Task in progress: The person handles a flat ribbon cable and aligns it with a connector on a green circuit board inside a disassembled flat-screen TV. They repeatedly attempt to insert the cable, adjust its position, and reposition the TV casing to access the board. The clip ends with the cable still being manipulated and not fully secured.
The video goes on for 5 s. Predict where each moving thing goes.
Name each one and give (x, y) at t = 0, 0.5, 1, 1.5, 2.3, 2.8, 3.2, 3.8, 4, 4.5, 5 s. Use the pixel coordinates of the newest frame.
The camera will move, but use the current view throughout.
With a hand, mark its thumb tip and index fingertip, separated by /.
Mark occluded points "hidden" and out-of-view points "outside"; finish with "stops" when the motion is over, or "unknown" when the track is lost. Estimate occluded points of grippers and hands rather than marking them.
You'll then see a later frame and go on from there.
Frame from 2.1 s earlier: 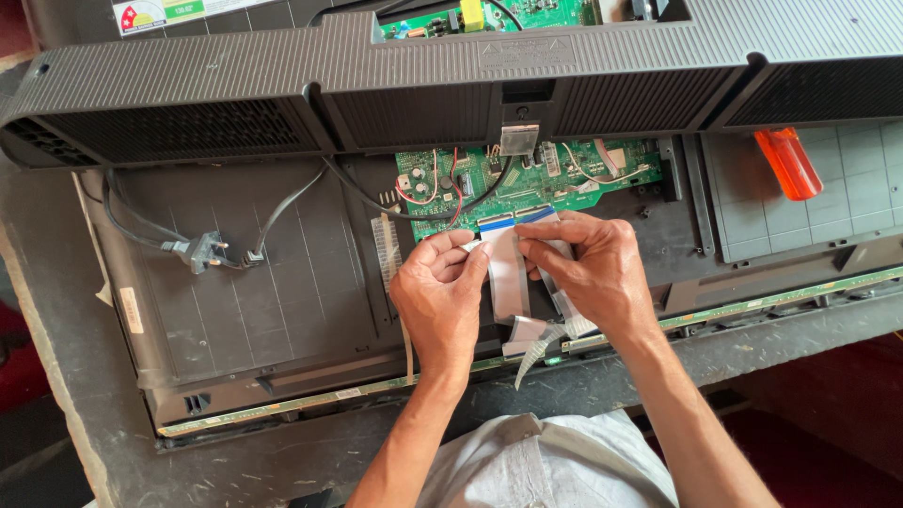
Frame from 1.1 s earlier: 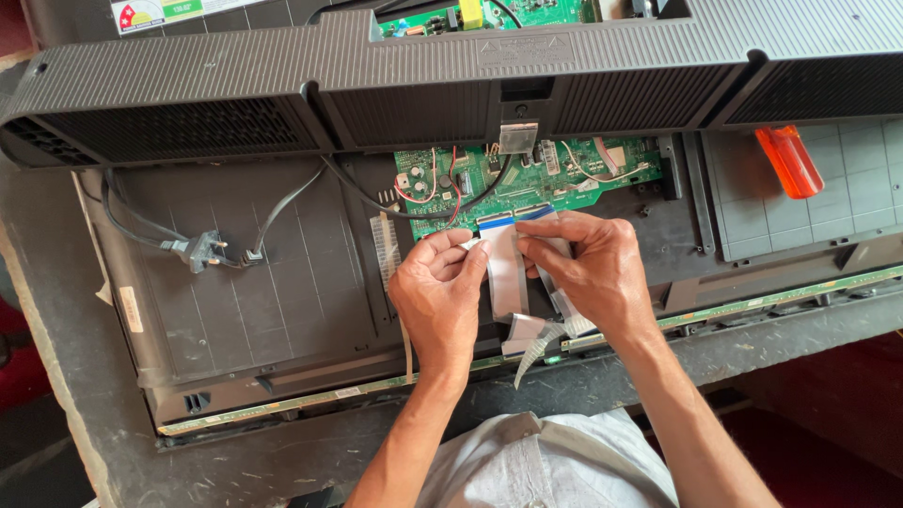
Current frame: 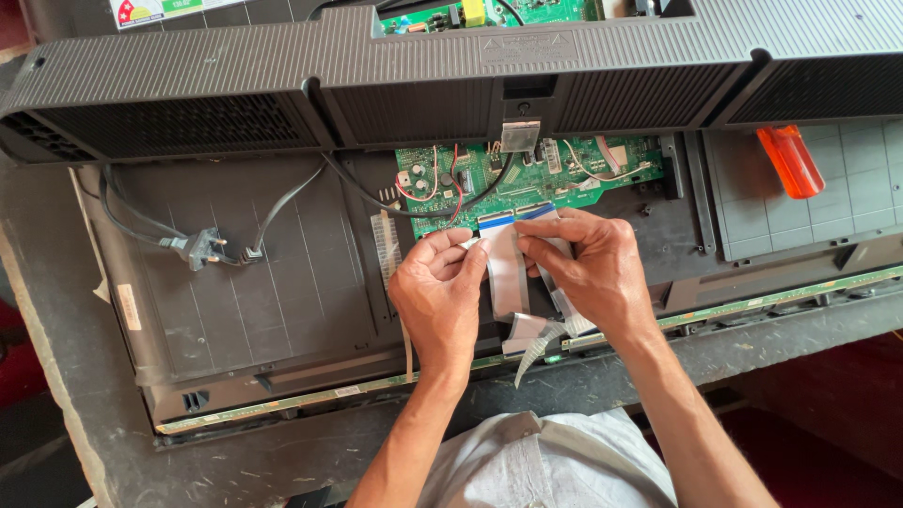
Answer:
white ribbon cable with blue ends: (556, 278) (556, 279) (556, 281) (566, 284) (566, 283) (566, 278) (568, 276) (572, 275) (575, 275) (569, 272) (555, 270)
left hand: (483, 243)/(470, 238) (486, 244)/(472, 237) (487, 244)/(471, 237) (490, 242)/(471, 229) (495, 259)/(466, 212) (495, 253)/(464, 220) (503, 260)/(472, 216) (511, 250)/(497, 230) (505, 232)/(499, 239) (494, 237)/(493, 254) (486, 243)/(484, 247)
right hand: (524, 243)/(517, 223) (523, 243)/(517, 226) (524, 246)/(518, 228) (527, 242)/(523, 224) (529, 241)/(527, 214) (527, 238)/(523, 213) (531, 241)/(534, 193) (547, 241)/(558, 193) (549, 239)/(562, 193) (537, 243)/(555, 190) (518, 247)/(540, 190)

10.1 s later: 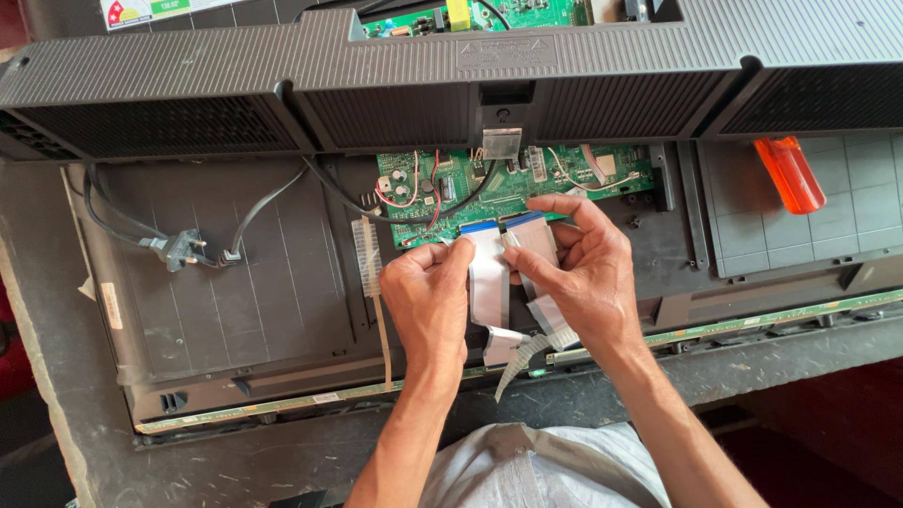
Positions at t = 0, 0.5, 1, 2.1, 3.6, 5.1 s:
left hand: (465, 241)/(471, 262) (466, 241)/(470, 264) (464, 235)/(470, 262) (464, 267)/(467, 243) (460, 255)/(465, 229) (459, 254)/(461, 237)
right hand: (509, 252)/(529, 203) (515, 255)/(500, 234) (511, 268)/(494, 241) (511, 264)/(491, 234) stops

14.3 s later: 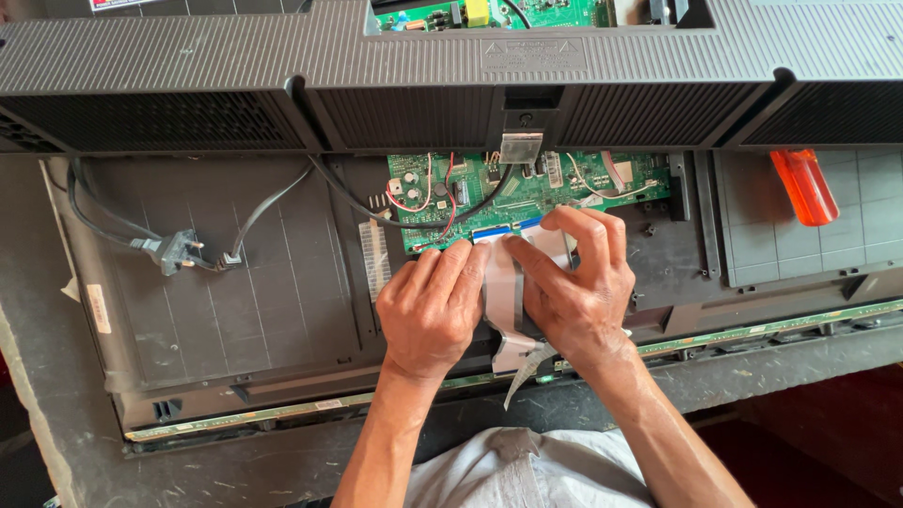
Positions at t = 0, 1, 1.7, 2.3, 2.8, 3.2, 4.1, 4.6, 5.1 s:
left hand: (472, 265)/(480, 243) (469, 263)/(481, 237) (433, 294)/(430, 259) (500, 398)/(501, 392) (512, 388)/(501, 388) (507, 378)/(498, 382) (513, 380)/(509, 387) (485, 363)/(468, 327) (494, 349)/(493, 338)
right hand: (533, 276)/(509, 237) (532, 274)/(509, 239) (571, 306)/(584, 258) (554, 406)/(541, 396) (555, 400)/(545, 393) (555, 400)/(544, 391) (565, 406)/(544, 393) (522, 341)/(546, 293) (529, 342)/(549, 302)

